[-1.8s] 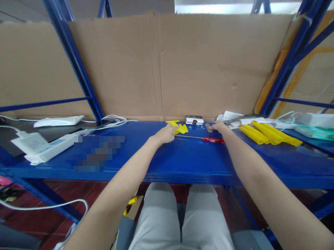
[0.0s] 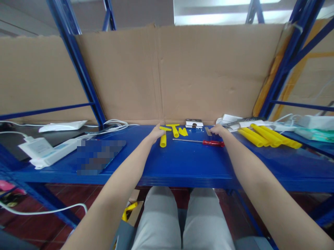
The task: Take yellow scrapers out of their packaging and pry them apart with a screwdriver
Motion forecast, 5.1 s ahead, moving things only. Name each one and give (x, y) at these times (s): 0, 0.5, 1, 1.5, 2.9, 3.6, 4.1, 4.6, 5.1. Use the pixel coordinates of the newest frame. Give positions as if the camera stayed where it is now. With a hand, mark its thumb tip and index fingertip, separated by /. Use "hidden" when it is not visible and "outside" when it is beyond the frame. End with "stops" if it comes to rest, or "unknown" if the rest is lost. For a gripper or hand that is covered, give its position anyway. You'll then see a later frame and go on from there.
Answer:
yellow T-shaped scraper: (164, 137) (164, 133) (161, 127) stops
left hand: (164, 134)/(163, 123) (166, 138)/(162, 133) (160, 132)/(159, 127) (164, 132)/(161, 128) (180, 133)/(180, 135) (187, 135)/(179, 134) (185, 132)/(176, 132) (189, 134)/(180, 133) (188, 135)/(180, 134)

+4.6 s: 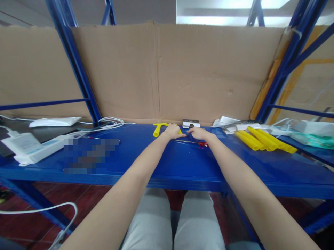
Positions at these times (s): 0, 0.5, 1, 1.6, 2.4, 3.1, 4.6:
small yellow plastic clamp plate: (175, 131) (174, 132) (173, 133) (168, 136) (168, 132) hidden hidden
left hand: (186, 134)/(177, 133) (184, 136)/(176, 135) (181, 135)/(174, 134) (179, 134)/(173, 132) (170, 133)/(172, 131) (165, 136)/(169, 131) (168, 135)/(174, 132)
right hand: (192, 133)/(186, 132) (194, 133)/(187, 132) (194, 133)/(188, 132) (195, 133)/(188, 132) (194, 134)/(188, 134) (192, 134)/(186, 135) (177, 136)/(172, 135)

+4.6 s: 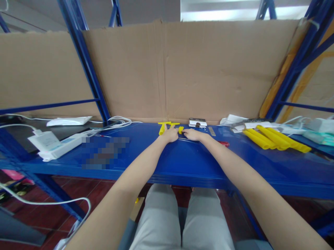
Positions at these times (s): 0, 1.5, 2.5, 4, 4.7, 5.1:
yellow T-shaped scraper: hidden (262, 133) (259, 122) (187, 126) (184, 123) (182, 123)
black and white packaging card: hidden (249, 126) (250, 109) (184, 120) stops
left hand: (175, 133)/(180, 131) (178, 129)/(181, 127) (179, 128)/(181, 128) (182, 122)/(183, 121) (179, 119)/(178, 117) (180, 122)/(182, 119)
right hand: (184, 134)/(178, 133) (251, 127)/(257, 123) (251, 117)/(252, 113) (189, 130)/(187, 123) (187, 131)/(187, 127) (186, 126)/(190, 126)

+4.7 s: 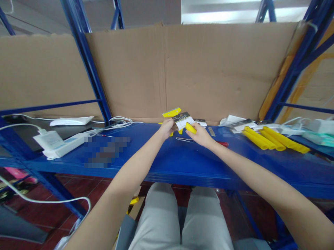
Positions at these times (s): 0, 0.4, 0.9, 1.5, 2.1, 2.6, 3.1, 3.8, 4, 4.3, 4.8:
yellow T-shaped scraper: (184, 124) (182, 124) (183, 124) (177, 122) (175, 121) (176, 122) (178, 125) (176, 124) (177, 124) (176, 126) (170, 120)
black and white packaging card: (183, 121) (182, 121) (183, 122) (182, 125) (181, 125) (181, 126) (181, 125) (182, 125) (182, 124) (183, 124) (181, 128)
left hand: (179, 119)/(179, 117) (180, 122)/(182, 120) (180, 120)/(180, 119) (175, 114)/(177, 117) (175, 112)/(173, 117) (174, 114)/(173, 118) (175, 119)/(180, 118) (175, 119)/(179, 117) (175, 120)/(181, 117) (174, 121)/(179, 117) (168, 117)/(170, 116)
right hand: (186, 131)/(187, 128) (186, 126)/(190, 126) (189, 122)/(190, 125) (189, 122)/(191, 128) (189, 123)/(191, 128) (190, 123)/(192, 128) (192, 124)/(193, 127) (190, 125)/(194, 128) (190, 125)/(194, 127) (191, 126)/(195, 128) (189, 124)/(191, 129)

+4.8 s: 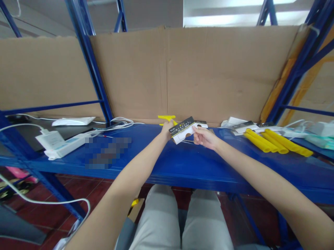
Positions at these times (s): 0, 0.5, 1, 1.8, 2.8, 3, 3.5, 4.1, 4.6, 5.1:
yellow T-shaped scraper: (171, 122) (167, 123) (171, 123) (173, 124) (173, 126) (173, 128) (172, 133) (170, 139) (170, 140) (169, 142)
black and white packaging card: (183, 130) (195, 119) (203, 121) (197, 126) (199, 124) stops
red-handled screwdriver: (193, 142) (193, 142) (193, 142) (193, 142) (193, 142) (193, 142) (193, 142) (193, 142) (209, 146) (208, 145)
left hand: (170, 119)/(172, 118) (164, 118)/(166, 117) (167, 117)/(169, 117) (170, 118)/(171, 118) (170, 118)/(173, 119) (173, 119)/(176, 120) (175, 118)/(177, 119) (181, 131)/(183, 128) (181, 132)/(183, 131) (181, 139)/(182, 135)
right hand: (190, 126)/(193, 131) (199, 121)/(202, 121) (205, 120)/(209, 120) (199, 124)/(198, 124) (209, 120)/(211, 120) (211, 123)/(211, 123) (214, 133)/(210, 134) (210, 138)/(211, 140) (205, 142)/(211, 145) (205, 150)/(209, 147)

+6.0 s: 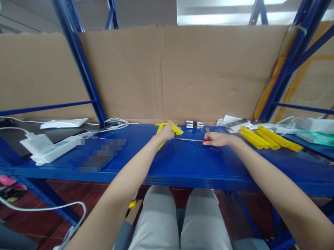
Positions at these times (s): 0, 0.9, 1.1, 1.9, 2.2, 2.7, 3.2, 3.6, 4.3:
yellow T-shaped scraper: (166, 137) (155, 137) (154, 139) (156, 143) stops
red-handled screwdriver: (204, 141) (202, 131) (202, 130) (200, 137) (200, 137) (200, 137) (200, 136) (200, 134) (201, 132)
left hand: (173, 132)/(175, 124) (164, 125)/(164, 127) (163, 130)/(163, 130) (166, 134)/(166, 135) (166, 133)/(166, 134) (166, 133)/(166, 135) (166, 135)/(166, 136) (166, 133)/(166, 136) (166, 131)/(166, 133)
right hand: (204, 143)/(207, 143) (202, 133)/(204, 132) (202, 133)/(204, 132) (200, 139)/(201, 139) (200, 139)/(201, 138) (201, 138)/(202, 138) (200, 138)/(201, 136) (201, 136)/(202, 134) (202, 134)/(203, 132)

